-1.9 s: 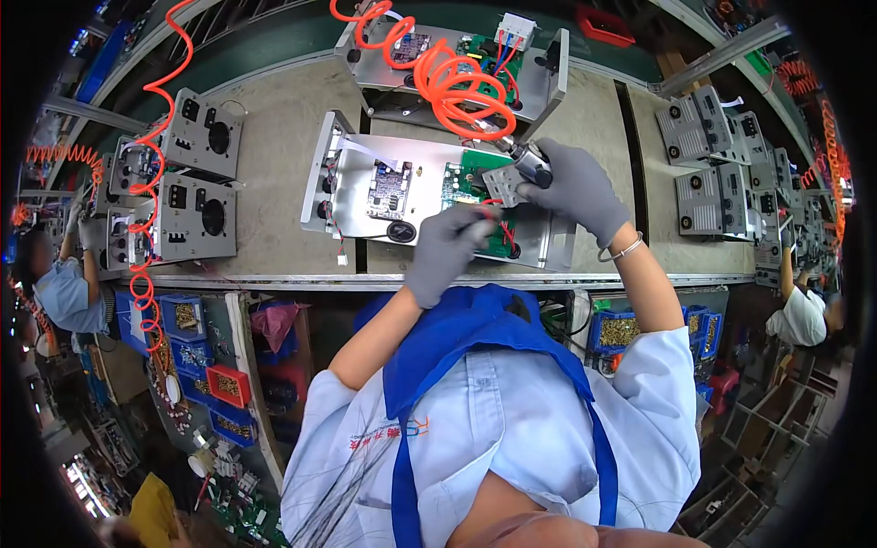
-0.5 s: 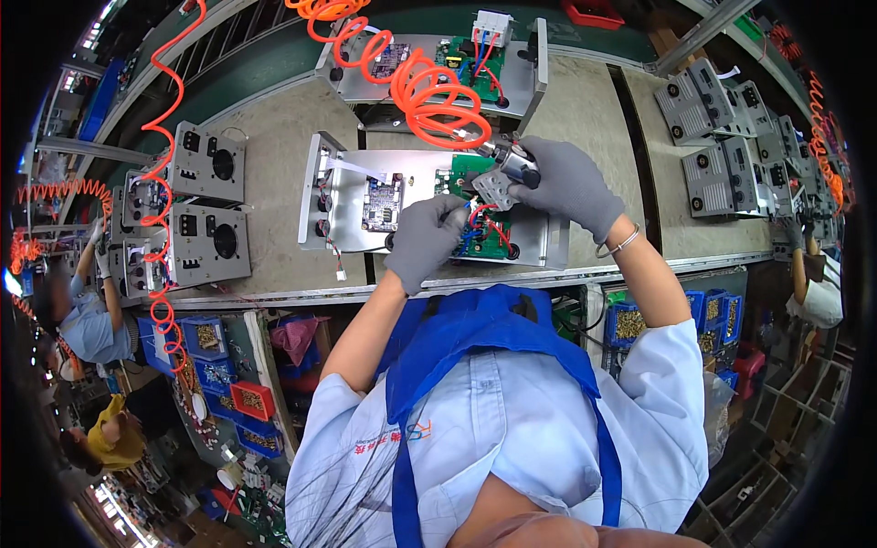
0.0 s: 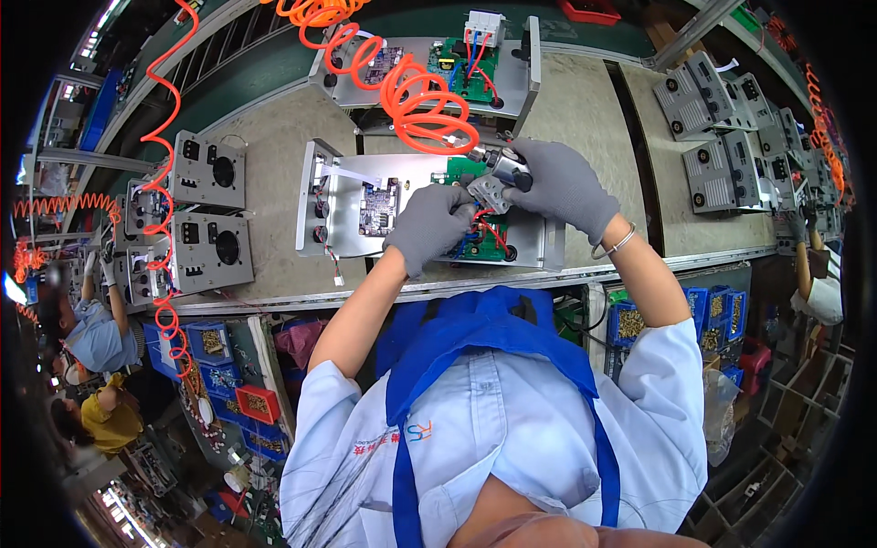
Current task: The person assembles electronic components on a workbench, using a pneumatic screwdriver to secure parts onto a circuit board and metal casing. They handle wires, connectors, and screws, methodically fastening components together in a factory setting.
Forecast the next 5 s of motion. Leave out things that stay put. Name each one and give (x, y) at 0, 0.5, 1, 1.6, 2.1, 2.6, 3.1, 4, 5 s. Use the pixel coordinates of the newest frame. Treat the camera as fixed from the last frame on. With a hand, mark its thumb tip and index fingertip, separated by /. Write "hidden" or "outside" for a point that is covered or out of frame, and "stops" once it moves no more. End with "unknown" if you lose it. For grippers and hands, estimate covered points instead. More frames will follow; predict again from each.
silver pneumatic screwdriver with orange coiled hose: (510, 170) (491, 147) (481, 146) (532, 99) (532, 124) (518, 115) (513, 144) (517, 173) (511, 172)
white-grey circuit breaker: (488, 193) (482, 184) (478, 184) (489, 176) (484, 174) (485, 179) (487, 171) (481, 191) (479, 191)
left hand: (471, 211)/(467, 211) (467, 210)/(450, 174) (497, 210)/(452, 167) (495, 203)/(460, 171) (496, 203)/(458, 169) (497, 203)/(462, 170) (502, 197)/(464, 180) (377, 218)/(394, 201) (457, 226)/(456, 228)
right hand: (511, 191)/(517, 157) (494, 172)/(505, 148) (482, 172)/(496, 150) (483, 87)/(481, 57) (487, 117)/(489, 84) (471, 109)/(470, 73) (501, 168)/(504, 141) (512, 192)/(507, 155) (511, 193)/(503, 158)

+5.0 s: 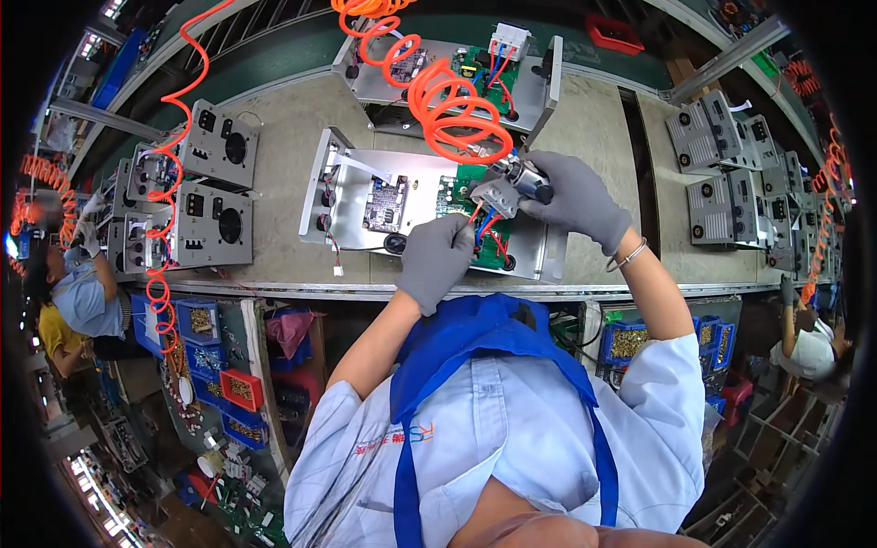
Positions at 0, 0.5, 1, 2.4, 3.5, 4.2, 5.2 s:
silver pneumatic screwdriver with orange coiled hose: (529, 182) (529, 186) (517, 185) (581, 121) (670, 161) (582, 229) (582, 229)
white-grey circuit breaker: (496, 197) (496, 198) (493, 198) (504, 190) (523, 199) (538, 239) (541, 238)
left hand: (470, 228)/(467, 231) (473, 221)/(469, 221) (510, 228)/(470, 182) (507, 222)/(474, 186) (497, 217)/(503, 155) (524, 268)/(522, 213) (538, 273)/(540, 205)
right hand: (527, 202)/(523, 168) (528, 206)/(521, 167) (516, 204)/(514, 169) (565, 91)/(565, 43) (658, 127)/(653, 115) (534, 276)/(549, 230) (521, 287)/(523, 268)

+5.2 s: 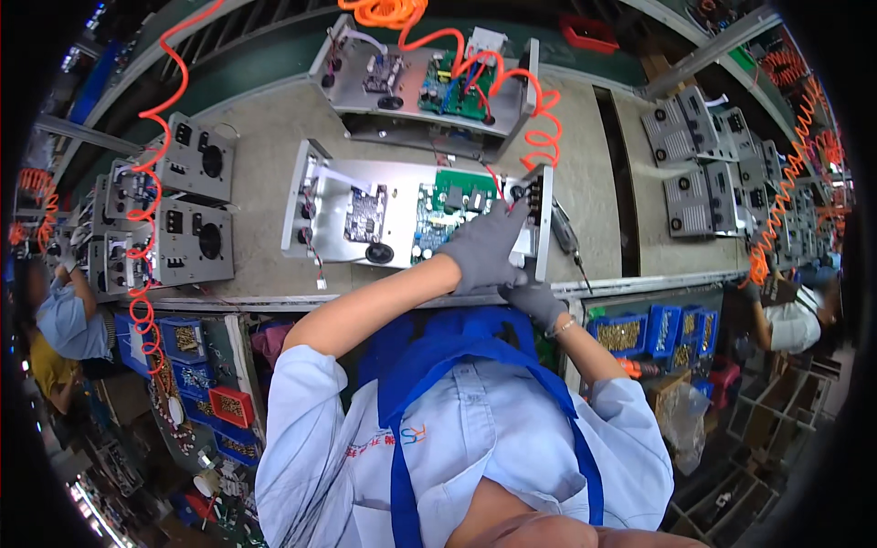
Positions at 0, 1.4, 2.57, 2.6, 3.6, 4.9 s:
white-grey circuit breaker: (485, 47) (491, 76) (504, 87) (496, 87) hidden hidden
left hand: (519, 276)/(518, 209) (484, 96)/(488, 47) (507, 125)/(503, 83) (506, 128)/(501, 85) (232, 413)/(226, 411) (164, 324)/(163, 324)
right hand: (503, 289)/(503, 270) (527, 49)/(528, 44) (550, 128)/(549, 115) (567, 126)/(565, 112) (238, 286)/(232, 243) (235, 275)/(249, 238)

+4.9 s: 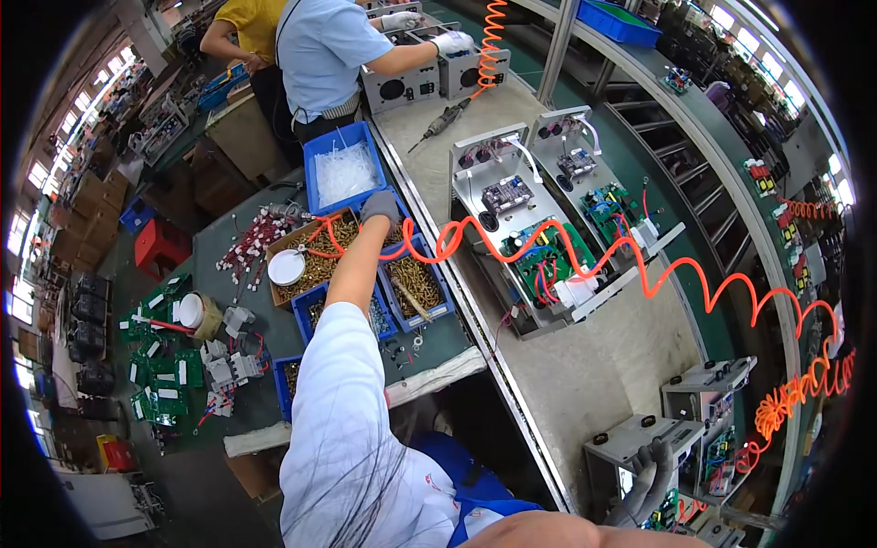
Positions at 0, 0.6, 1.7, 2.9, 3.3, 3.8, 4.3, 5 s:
silver pneumatic screwdriver with orange coiled hose: hidden hidden (647, 524) hidden outside outside (708, 545) (704, 535)
small bunch of brass screws: hidden (354, 196) hidden (702, 502) (709, 505) (704, 502) hidden hidden
left hand: (391, 212)/(388, 207) (343, 178)/(360, 180) (692, 500)/(679, 509) (718, 489)/(709, 495) (725, 492)/(716, 498) (723, 492)/(709, 493) (709, 481)/(727, 450) (699, 483)/(724, 455)
right hand: (656, 467)/(665, 444) (654, 475)/(664, 449) (624, 530)/(640, 526) outside outside outside (703, 542)/(705, 540) (698, 532)/(700, 529)

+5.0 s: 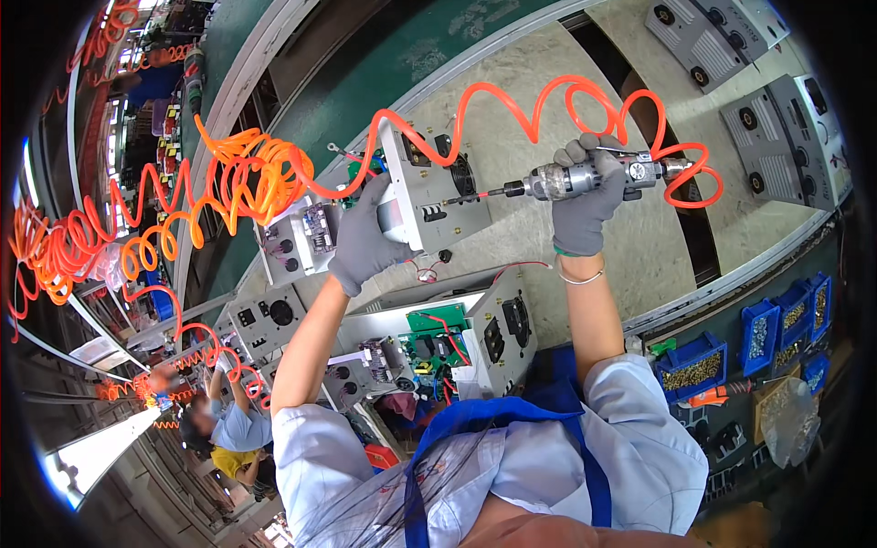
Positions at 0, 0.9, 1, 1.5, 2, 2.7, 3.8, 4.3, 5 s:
silver pneumatic screwdriver with orange coiled hose: (592, 177) (603, 224) (602, 236) (604, 231) (609, 202) (605, 179) (588, 169) (586, 156) (580, 131)
left hand: (420, 250)/(390, 177) (392, 259)/(410, 241) (391, 259)/(410, 242) (395, 248)/(420, 244) (395, 225)/(421, 222) (396, 194)/(385, 165) (406, 212)/(392, 176) (404, 206)/(392, 175) (399, 200)/(393, 175)
right hand: (605, 158)/(605, 140) (644, 210)/(645, 156) (640, 225)/(645, 170) (644, 220)/(648, 166) (649, 190)/(652, 142) (638, 159)/(641, 128) (618, 146)/(614, 118) (608, 131)/(604, 103) (595, 103)/(586, 79)

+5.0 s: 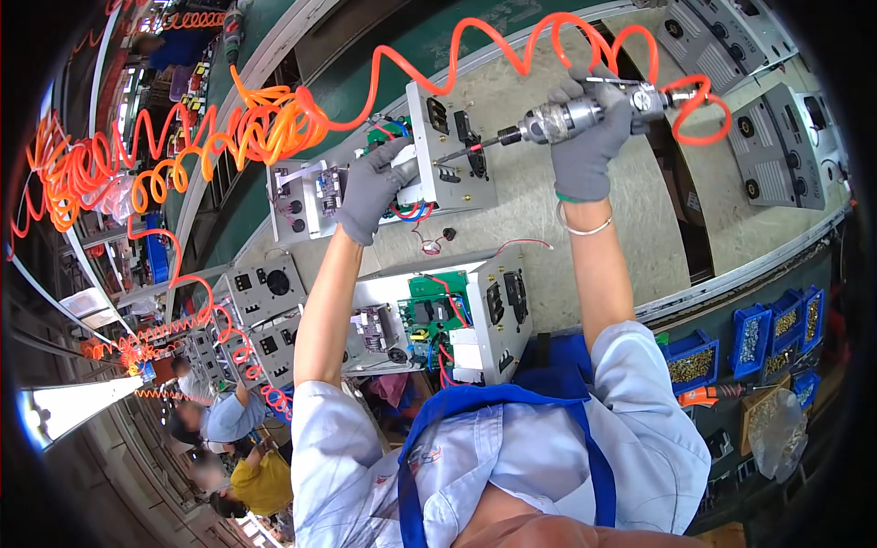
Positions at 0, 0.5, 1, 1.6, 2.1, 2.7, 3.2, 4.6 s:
silver pneumatic screwdriver with orange coiled hose: (589, 112) (593, 130) (593, 132) (593, 151) (592, 158) (592, 157) (590, 153) (606, 432)
white-grey circuit breaker: (407, 171) (406, 173) (408, 171) (408, 173) (410, 174) (410, 173) (408, 174) (397, 224)
left hand: (415, 165)/(411, 143) (418, 167)/(410, 144) (418, 167)/(411, 142) (427, 209)/(406, 142) (429, 218)/(403, 143) (427, 218)/(400, 142) (423, 207)/(397, 146) (441, 334)/(463, 331)
right hand: (604, 88)/(597, 69) (615, 107)/(605, 87) (616, 110)/(605, 88) (609, 132)/(605, 115) (612, 141)/(607, 122) (610, 140)/(605, 125) (609, 134)/(602, 117) (635, 449)/(665, 418)

